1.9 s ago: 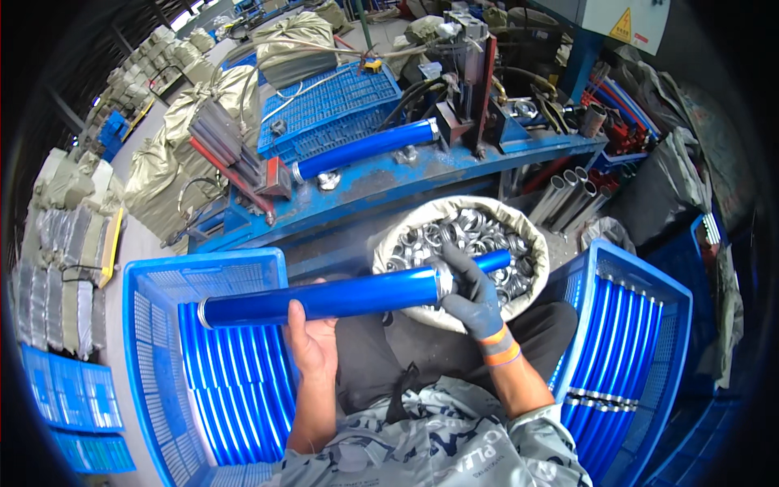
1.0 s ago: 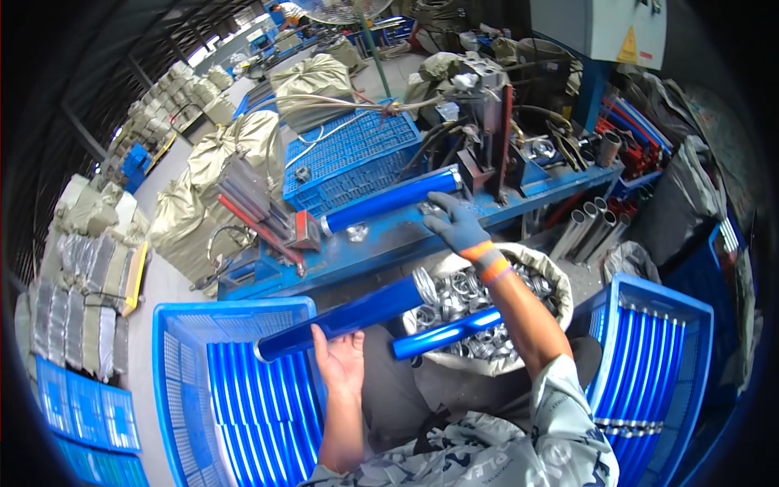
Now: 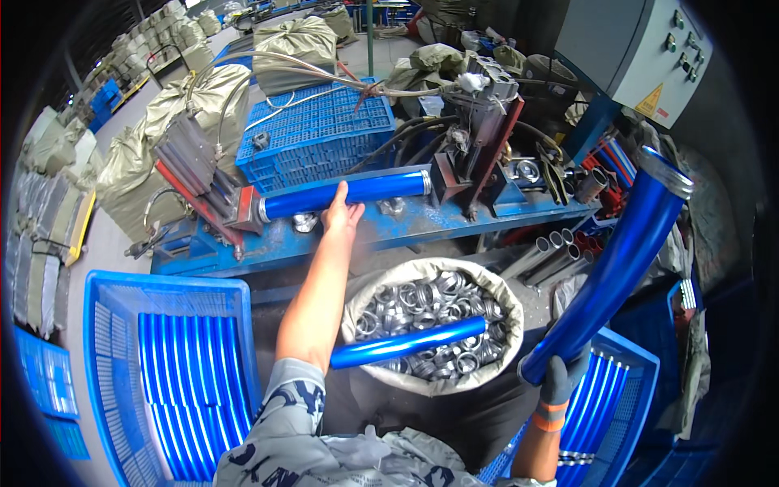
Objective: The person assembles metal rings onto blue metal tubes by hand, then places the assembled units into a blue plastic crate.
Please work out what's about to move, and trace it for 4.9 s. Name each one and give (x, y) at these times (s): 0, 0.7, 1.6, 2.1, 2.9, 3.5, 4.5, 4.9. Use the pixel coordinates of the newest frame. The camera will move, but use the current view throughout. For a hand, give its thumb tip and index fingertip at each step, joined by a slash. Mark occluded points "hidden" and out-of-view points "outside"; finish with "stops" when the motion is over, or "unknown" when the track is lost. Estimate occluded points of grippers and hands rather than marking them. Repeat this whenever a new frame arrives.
blue metal tube: (612, 275) (617, 434) outside outside outside outside hidden hidden
blue metal tube: (408, 342) (407, 346) (390, 327) (373, 324) (304, 361) (377, 395) (312, 447) (318, 440)
silver metal ring: hidden hidden hidden hidden hidden (468, 380) (425, 410) (419, 408)
left hand: (346, 182)/(347, 192) (410, 361)/(423, 334) (380, 347)/(390, 304) (374, 345)/(375, 302) (315, 377)/(306, 339) (374, 412)/(378, 368) (308, 439)/(319, 409) (316, 432)/(325, 404)
right hand: (553, 359)/(575, 322) (568, 471)/(585, 461) outside outside (419, 351)/(416, 348) (477, 384)/(467, 361) (426, 435)/(438, 373) (420, 430)/(431, 382)

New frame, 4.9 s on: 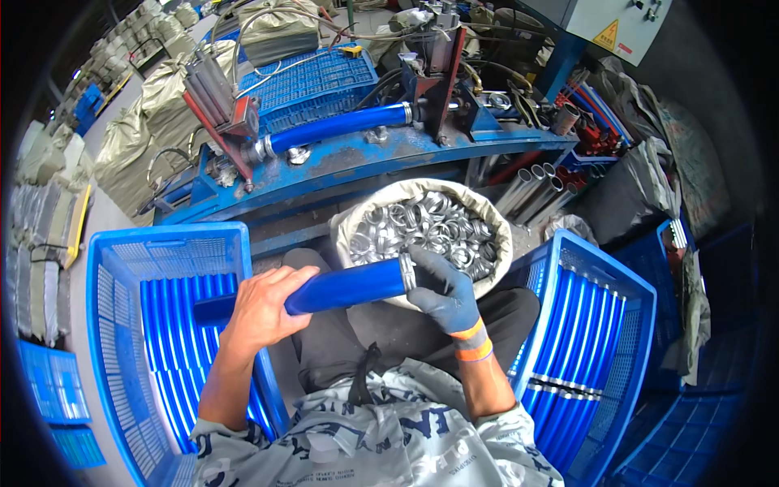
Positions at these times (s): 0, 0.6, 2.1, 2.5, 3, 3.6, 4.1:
blue metal tube: (337, 124) (337, 124) (337, 124) (307, 84) (605, 164) (626, 326) (503, 437)
blue metal tube: (307, 293) (291, 270) (280, 223) (274, 210) (330, 125) stops
silver metal ring: (408, 113) (408, 113) (408, 113) (451, 169) (516, 272) (546, 421) hidden
silver metal ring: (407, 274) (290, 188) (195, 253) (187, 236) (256, 144) hidden hidden
silver metal ring: hidden hidden (365, 201) (361, 184) (401, 111) hidden hidden
left hand: (307, 311)/(316, 271) (311, 303)/(299, 258) (240, 239)/(261, 227) (253, 219)/(260, 212) (326, 117)/(324, 129) (381, 149)/(382, 147) (550, 389)/(558, 384)
right hand: (409, 298)/(416, 246) (461, 268)/(467, 264) (364, 132)/(364, 114) (353, 102)/(350, 72) (570, 206)/(567, 178) (599, 365)/(628, 345) (492, 469)/(515, 460)

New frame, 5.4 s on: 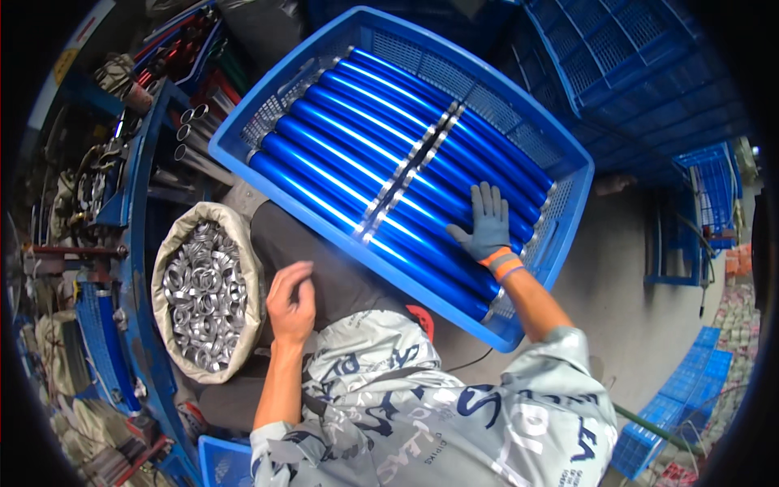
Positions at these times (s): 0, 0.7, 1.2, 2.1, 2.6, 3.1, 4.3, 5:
blue metal tube: hidden hidden hidden (362, 484) (378, 473) (372, 464) (211, 340) (180, 414)
blue metal tube: hidden hidden hidden (358, 475) (364, 473) (366, 461) (192, 340) (191, 338)
left hand: (305, 281)/(308, 271) (266, 333)/(266, 327) (246, 365)/(241, 360) (354, 479)/outside (368, 462)/(368, 476) (368, 463)/(384, 463) (220, 336)/(181, 320) (196, 422)/(167, 404)
right hand: (450, 231)/(477, 191) (482, 181)/(492, 165) (222, 267)/(203, 245) (220, 297)/(218, 284) (232, 312)/(231, 300) (227, 316)/(223, 305) (224, 264)/(222, 258) (187, 325)/(176, 305)

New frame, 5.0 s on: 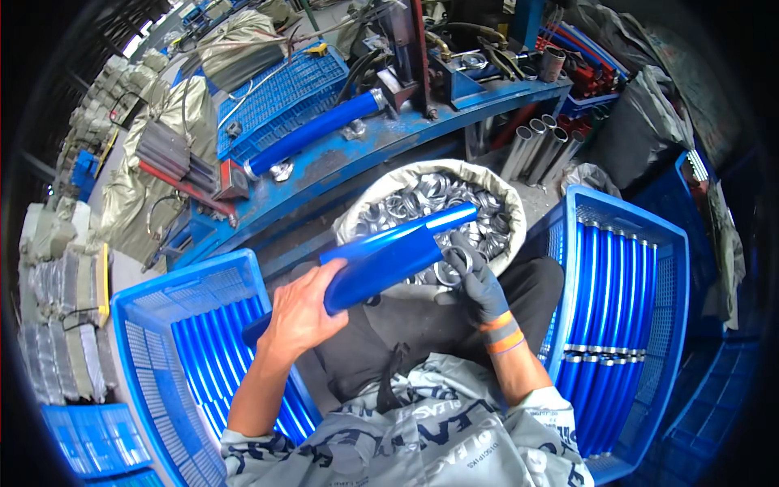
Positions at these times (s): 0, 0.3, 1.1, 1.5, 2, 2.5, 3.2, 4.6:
blue metal tube: (314, 131) (314, 131) (314, 131) (314, 131) (314, 131) (314, 131) (314, 131) (557, 179)
blue metal tube: (341, 286) (328, 309) (279, 294) (278, 306) (308, 298) (304, 304) (280, 268) (307, 131)
silver metal ring: (250, 170) (250, 170) (250, 170) (250, 170) (250, 170) (250, 170) (250, 170) (563, 69)
silver metal ring: (379, 99) (379, 99) (379, 99) (379, 99) (379, 99) (379, 99) (379, 99) (524, 308)
silver metal ring: (456, 261) (433, 281) (280, 198) (181, 306) (209, 317) (203, 324) (203, 302) (241, 170)
silver metal ring: hidden hidden hidden hidden (414, 280) (408, 280) (344, 229) (371, 98)
left hand: (338, 305)/(340, 261) (322, 330)/(331, 289) (310, 316)/(287, 277) (242, 304)/(260, 288) (275, 302)/(285, 288) (278, 309)/(284, 294) (243, 284)/(265, 265) (313, 144)/(319, 153)
right hand: (464, 276)/(455, 237) (432, 313)/(436, 249) (411, 278)/(391, 256) (412, 276)/(409, 263) (407, 312)/(405, 266) (410, 297)/(407, 256) (357, 154)/(361, 139) (543, 258)/(544, 235)

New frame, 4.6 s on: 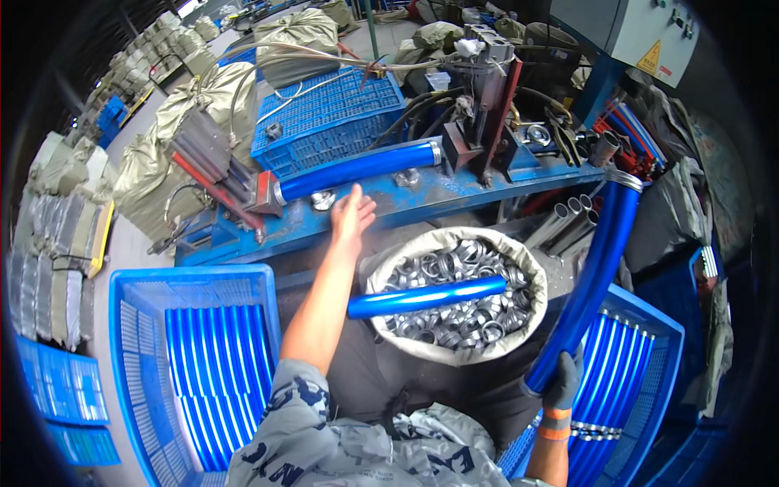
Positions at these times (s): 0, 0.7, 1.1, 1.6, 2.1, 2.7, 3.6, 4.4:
blue metal tube: (592, 286) (583, 366) (576, 368) stops
blue metal tube: (426, 296) (432, 293) (414, 317) (348, 328) (306, 332) (347, 339) (358, 355) (407, 358)
silver metal ring: (624, 180) (609, 305) (604, 305) hidden hidden hidden hidden hidden
silver metal ring: (531, 388) (551, 427) (549, 424) hidden hidden hidden hidden hidden
silver metal ring: hidden hidden hidden hidden hidden hidden (480, 341) (412, 259)
left hand: (358, 187)/(359, 193) (425, 314)/(429, 284) (425, 341)/(414, 302) (365, 347)/(342, 307) (321, 347)/(298, 317) (356, 358)/(344, 321) (349, 372)/(352, 335) (436, 386)/(416, 354)
right hand: (563, 357)/(567, 332) (569, 396)/(591, 383) (566, 387)/(583, 374) (500, 307)/(510, 280) (443, 242)/(458, 234) (480, 298)/(485, 294) (472, 346)/(477, 302) (433, 354)/(442, 311)

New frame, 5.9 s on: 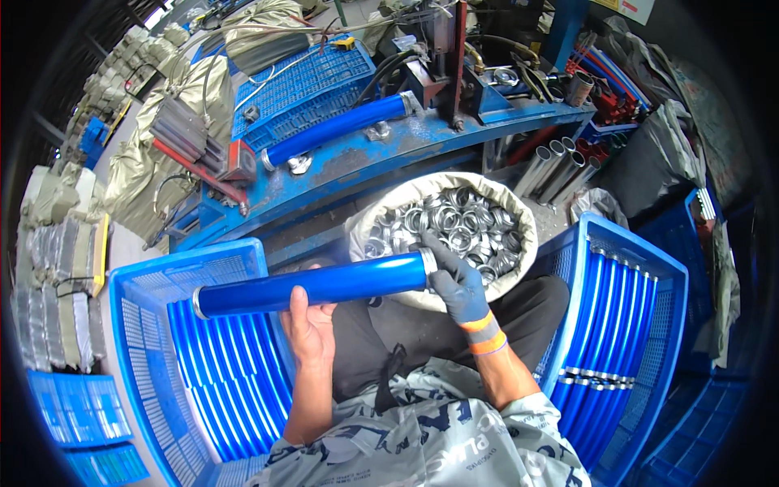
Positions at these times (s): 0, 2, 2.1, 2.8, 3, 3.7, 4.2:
blue metal tube: (337, 127) (645, 264) (638, 284) (605, 311) stops
blue metal tube: (314, 286) (326, 118) (347, 128) stops
silver metal ring: (268, 159) (669, 178) (652, 206) (611, 247) hidden hidden hidden
silver metal ring: (198, 303) hidden (275, 152) stops
silver metal ring: (428, 268) (392, 89) (417, 104) stops
sack of metal rings: (443, 239) (443, 239) (443, 239) (443, 239) (448, 241) (463, 247) (437, 240)
left hand: (299, 289)/(293, 271) (331, 126)/(352, 142) (310, 144)/(324, 155) (352, 243)/(336, 229) (377, 232)/(359, 219) (393, 225)/(381, 214) (354, 201)/(357, 199)
right hand: (431, 278)/(425, 242) (634, 309)/(655, 289) (621, 316)/(648, 300) (602, 297)/(613, 288) (519, 258)/(528, 235) (540, 218)/(557, 213) (525, 191)/(523, 199)

